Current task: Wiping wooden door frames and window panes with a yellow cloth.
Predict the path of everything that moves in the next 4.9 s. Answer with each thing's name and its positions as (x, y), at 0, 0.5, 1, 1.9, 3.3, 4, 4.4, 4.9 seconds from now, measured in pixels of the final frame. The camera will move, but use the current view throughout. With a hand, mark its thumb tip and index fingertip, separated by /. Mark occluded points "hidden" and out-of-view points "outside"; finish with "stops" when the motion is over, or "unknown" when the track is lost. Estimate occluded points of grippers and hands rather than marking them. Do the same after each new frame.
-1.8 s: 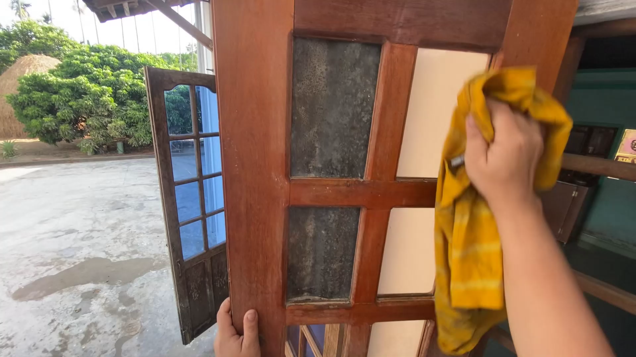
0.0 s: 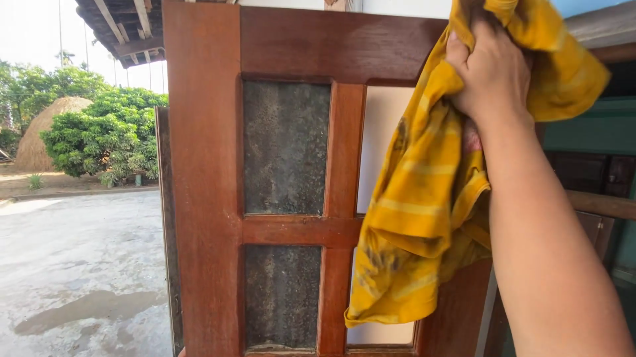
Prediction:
yellow cloth: (437, 169) (473, 248) outside (461, 322) outside outside outside outside
reddish-brown wooden window shutter with glass panes: hidden (335, 315) (337, 311) (346, 356) outside (358, 356) outside (356, 356)
right hand: (451, 40)/(465, 46) (519, 129)/(531, 124) (474, 341)/(485, 345) (455, 257)/(449, 249) outside outside outside outside

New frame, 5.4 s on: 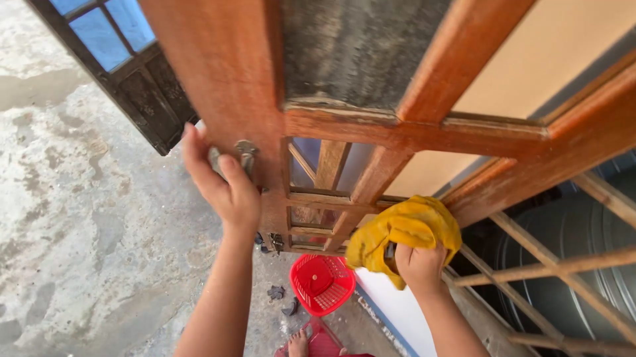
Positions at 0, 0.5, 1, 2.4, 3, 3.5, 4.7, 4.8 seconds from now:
yellow cloth: (402, 230) (394, 217) (410, 232) (345, 285) (351, 281) (307, 243) (285, 193) (280, 195)
reddish-brown wooden window shutter with glass panes: (412, 134) (472, 152) (482, 147) (477, 136) (469, 131) (477, 132) (454, 132) (450, 132)
left hand: (227, 158)/(192, 134) (264, 210)/(251, 193) (269, 213)/(253, 197) (279, 231)/(255, 215) (252, 208)/(232, 186) (270, 187)/(253, 166) (262, 188)/(249, 167) (261, 188)/(246, 167)
right hand: (406, 223)/(401, 215) (366, 209)/(364, 188) (388, 221)/(382, 203) (372, 261)/(366, 247) (373, 244)/(377, 230) (314, 214)/(316, 200) (307, 162)/(309, 150) (304, 166)/(303, 153)

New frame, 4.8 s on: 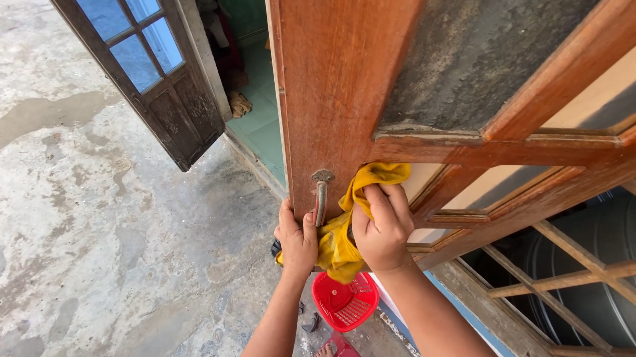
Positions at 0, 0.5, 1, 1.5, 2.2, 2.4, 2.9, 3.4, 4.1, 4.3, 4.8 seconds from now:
yellow cloth: (348, 223) (367, 229) (389, 251) (357, 280) (421, 264) (440, 284) (569, 281) outside (516, 236) (514, 258) outside
reddish-brown wooden window shutter with glass panes: (492, 151) (481, 151) (500, 156) (497, 163) (482, 149) (482, 143) (479, 128) (486, 127) (460, 138) (461, 143) (456, 149)
left hand: (310, 214)/(293, 195) (304, 215)/(292, 197) (309, 221)/(293, 202) (313, 222)/(298, 205) (317, 220)/(307, 204) (345, 237)/(321, 224) (546, 289)/(538, 274) (626, 161)/outside (600, 147)/(623, 118) (612, 152)/(630, 120) (601, 179)/(617, 143)
right hand: (366, 195)/(367, 183) (393, 191)/(395, 176) (404, 222)/(421, 203) (373, 247)/(367, 235) (426, 248)/(423, 238) (462, 263)/(460, 257) (574, 301)/(575, 264) outside (505, 240)/(525, 235) (514, 262)/(525, 248) outside

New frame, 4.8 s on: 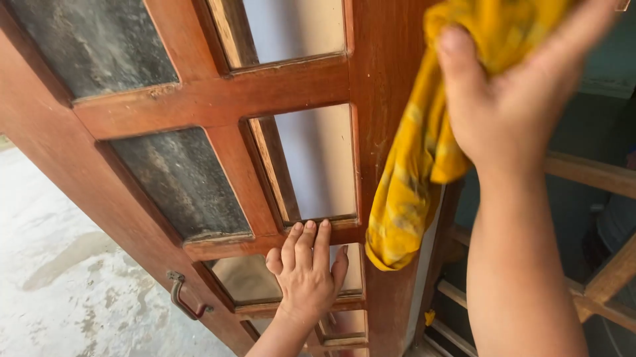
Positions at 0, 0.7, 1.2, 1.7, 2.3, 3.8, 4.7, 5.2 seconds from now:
yellow cloth: (432, 129) (428, 269) (426, 308) (433, 270) (428, 333) (163, 294) (109, 279) (24, 98)
reddish-brown wooden window shutter with glass panes: (263, 233) (253, 252) (246, 255) (244, 251) (251, 237) (344, 247) (344, 183) (355, 172)
left hand: (338, 248)/(322, 220) (333, 250)/(314, 223) (333, 251)/(314, 226) (333, 246)/(313, 221) (331, 258)/(314, 228) (198, 338)/(181, 315) (217, 313)/(200, 299) unknown
right hand: (449, 69)/outside (407, 271)/(444, 255) (414, 310)/(430, 292) (399, 273)/(442, 261) (425, 328)/(429, 311) (163, 285)/(155, 264) (108, 266)/(100, 267) outside

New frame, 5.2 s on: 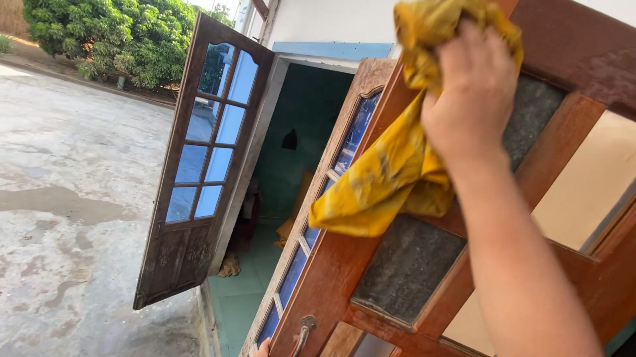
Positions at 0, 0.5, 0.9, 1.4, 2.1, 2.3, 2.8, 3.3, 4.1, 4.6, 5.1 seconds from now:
yellow cloth: (412, 139) (379, 141) (349, 238) outside outside outside outside outside outside outside (272, 351)
reddish-brown wooden window shutter with glass panes: (450, 295) (453, 292) outside outside outside outside (396, 315) outside (394, 314) (385, 324) (363, 326)
right hand: (428, 87)/(438, 58) (402, 86)/(393, 66) (359, 200)/(369, 207) outside outside outside outside outside outside outside (282, 332)/(293, 325)

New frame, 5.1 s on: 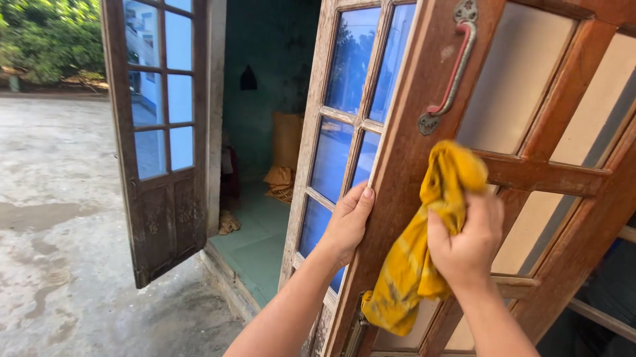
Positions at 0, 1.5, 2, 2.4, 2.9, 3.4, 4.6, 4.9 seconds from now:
yellow cloth: (427, 233) (320, 321) (301, 331) outside (383, 327) (389, 342) (534, 334) (524, 255)
reddish-brown wooden window shutter with glass panes: (532, 164) (502, 209) (453, 215) (477, 192) (487, 206) (477, 197) (497, 162) (493, 154)
left hand: (368, 192)/(373, 180) (320, 338)/(328, 329) (267, 315)/(307, 322) (293, 310)/(309, 301) (334, 306)/(326, 284) (333, 306)/(319, 284) (348, 317)/(333, 297) (345, 316)/(331, 297)
right hand: (431, 208)/(448, 190) (313, 290)/(313, 283) (300, 321)/(301, 296) outside (378, 319)/(386, 307) (397, 329)/(408, 311) (538, 312)/(540, 295) (486, 235)/(516, 225)

